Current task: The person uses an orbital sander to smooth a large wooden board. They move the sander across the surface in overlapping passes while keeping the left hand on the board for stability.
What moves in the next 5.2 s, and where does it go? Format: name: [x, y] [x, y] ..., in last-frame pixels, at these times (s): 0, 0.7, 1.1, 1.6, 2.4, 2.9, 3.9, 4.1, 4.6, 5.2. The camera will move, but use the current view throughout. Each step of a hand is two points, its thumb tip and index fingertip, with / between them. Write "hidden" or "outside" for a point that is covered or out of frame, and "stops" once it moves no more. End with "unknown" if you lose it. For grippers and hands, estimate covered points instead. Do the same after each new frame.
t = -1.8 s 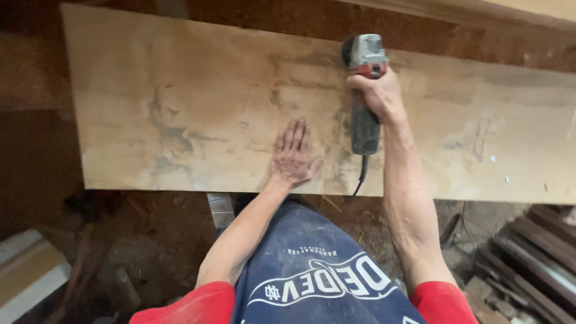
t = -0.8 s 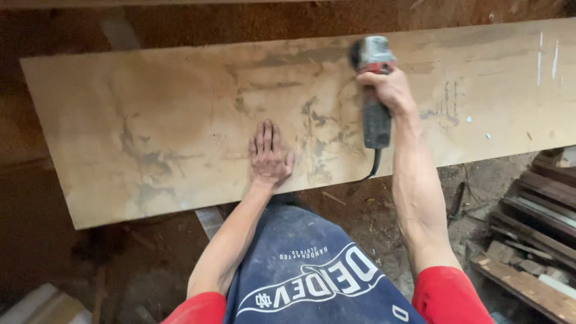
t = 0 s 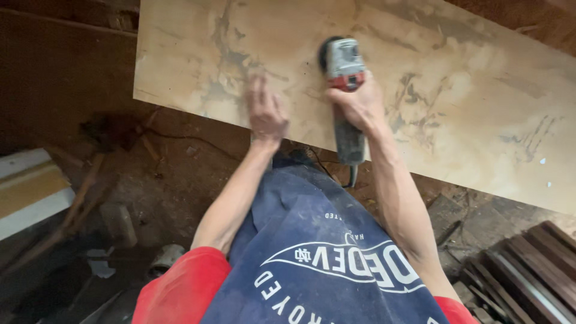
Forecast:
red and grey corded sander: [347, 97] [288, 117] [291, 111] [282, 121] [430, 115] [473, 177] [509, 196] [517, 186] [529, 195] [542, 215]
long stained plywood board: [360, 81] [360, 81] [360, 81] [360, 81] [360, 81] [360, 81] [466, 94] [483, 94] [455, 83] [494, 99]
left hand: [277, 96]/[265, 75] [230, 101]/[215, 86] [219, 116]/[204, 106] [218, 132]/[202, 123] [337, 79]/[330, 60] [393, 112]/[399, 83] [470, 23]/outside [474, 17]/outside outside [442, 155]/[435, 137]
right hand: [330, 94]/[343, 79] [270, 122]/[288, 99] [274, 115]/[285, 86] [265, 131]/[276, 95] [414, 103]/[422, 93] [505, 186]/[479, 163] [541, 204]/[510, 179] [547, 191]/[515, 171] [555, 197]/[528, 180] outside/[548, 194]

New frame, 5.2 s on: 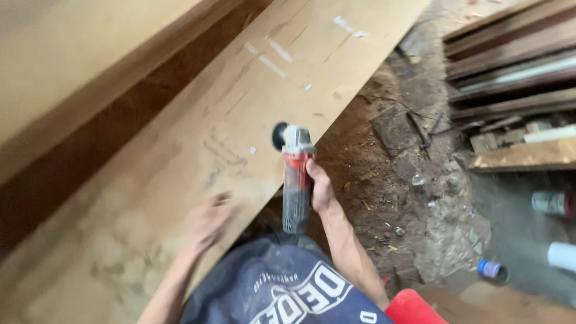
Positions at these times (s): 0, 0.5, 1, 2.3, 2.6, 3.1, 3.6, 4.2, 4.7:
red and grey corded sander: [296, 176] [261, 171] [239, 200] [209, 109] [163, 163] [234, 143] [213, 170] [216, 172] [215, 177]
left hand: [233, 208]/[224, 197] [295, 211]/[264, 193] [283, 239]/[266, 228] [184, 201]/[146, 187] [182, 195]/[145, 182] [188, 193]/[145, 179] [171, 195]/[127, 192] [171, 194]/[129, 190] [173, 193]/[131, 187]
right hand: [311, 158]/[286, 157] [268, 161]/[260, 160] [232, 214]/[239, 187] [184, 108]/[191, 102] [145, 174]/[155, 148] [213, 143]/[217, 134] [199, 178]/[208, 155] [200, 177]/[208, 155] [195, 183]/[200, 167]

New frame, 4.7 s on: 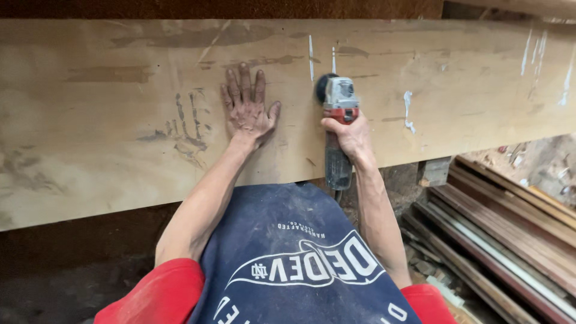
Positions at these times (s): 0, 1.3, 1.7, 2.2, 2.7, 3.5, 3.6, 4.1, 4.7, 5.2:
red and grey corded sander: [339, 131] [357, 92] [339, 89] [327, 92] [342, 83] [367, 108] [381, 110] [316, 84] [391, 88] [318, 108]
right hand: [324, 120]/[332, 112] [338, 80]/[343, 79] [323, 77]/[330, 73] [315, 83]/[323, 76] [323, 70]/[330, 65] [359, 93]/[364, 90] [371, 97]/[375, 93] [302, 73]/[315, 66] [383, 72]/[385, 73] [307, 98]/[322, 90]

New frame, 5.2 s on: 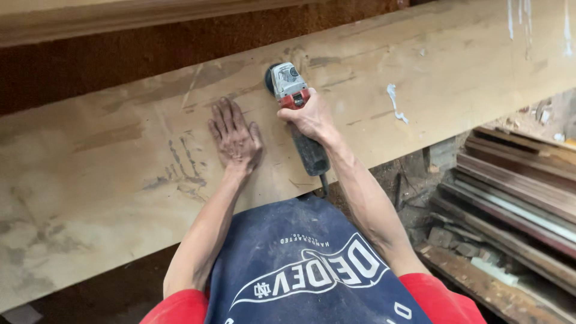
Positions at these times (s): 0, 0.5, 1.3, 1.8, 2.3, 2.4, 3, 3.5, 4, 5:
red and grey corded sander: [297, 117] [351, 162] [367, 184] [352, 185] [325, 184] [327, 180] [375, 176] [369, 180] [350, 163] [340, 134]
left hand: [256, 126]/[231, 101] [267, 129]/[236, 104] [274, 128]/[251, 100] [275, 130]/[254, 100] [273, 130]/[254, 101] [274, 130]/[255, 100] [280, 127]/[261, 97] [278, 127]/[261, 96] [276, 134]/[261, 104] [224, 144]/[189, 122]
right hand: [282, 111]/[297, 99] [343, 161]/[352, 148] [353, 182]/[361, 169] [345, 182]/[355, 169] [315, 196]/[328, 177] [315, 193]/[328, 174] [361, 169]/[367, 163] [359, 170]/[367, 164] [337, 155]/[341, 153] [319, 128]/[325, 125]

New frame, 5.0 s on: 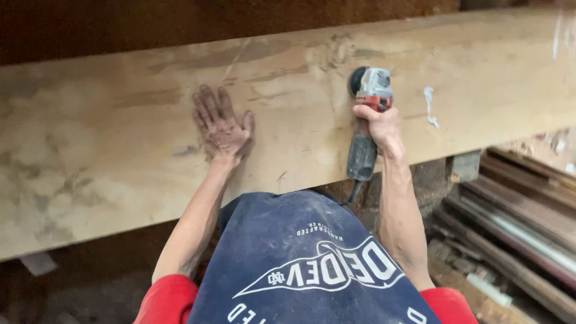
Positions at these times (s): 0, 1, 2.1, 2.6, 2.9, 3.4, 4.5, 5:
red and grey corded sander: [368, 121] [404, 150] [395, 143] [393, 131] [398, 125] [396, 116] [353, 150] [410, 161]
left hand: [250, 115]/[218, 88] [323, 119]/[315, 80] [320, 118]/[313, 80] [321, 117]/[314, 81] [322, 118]/[316, 80] [322, 119]/[316, 82] [320, 119]/[314, 84] [318, 119]/[315, 86]
right hand: [348, 112]/[353, 111] [405, 136]/[406, 135] [394, 130]/[392, 130] [387, 116]/[386, 118] [394, 113]/[394, 111] [389, 100]/[388, 103] [347, 144]/[358, 140] [405, 149]/[409, 146]

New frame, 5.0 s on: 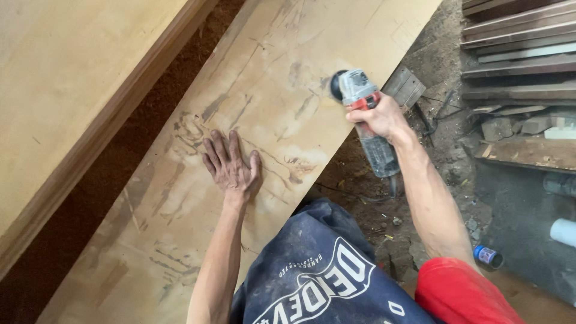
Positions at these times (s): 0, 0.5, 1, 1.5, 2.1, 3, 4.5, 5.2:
red and grey corded sander: [367, 120] [378, 105] [325, 114] [314, 138] [270, 171] [258, 171] [210, 142] [350, 146]
long stained plywood board: [243, 153] [243, 153] [243, 153] [243, 153] [243, 153] [243, 153] [243, 153] [242, 139]
left hand: [256, 155]/[232, 133] [258, 155]/[234, 132] [263, 156]/[235, 134] [254, 149]/[226, 128] [219, 192]/[189, 182] [226, 186]/[190, 177] [226, 181]/[187, 171] [183, 103]/[158, 106]
right hand: [350, 116]/[358, 102] [366, 94]/[370, 88] [310, 113]/[318, 100] [299, 142]/[305, 121] [258, 174]/[263, 151] [244, 181]/[248, 161] [192, 152]/[202, 133] [344, 131]/[339, 125]

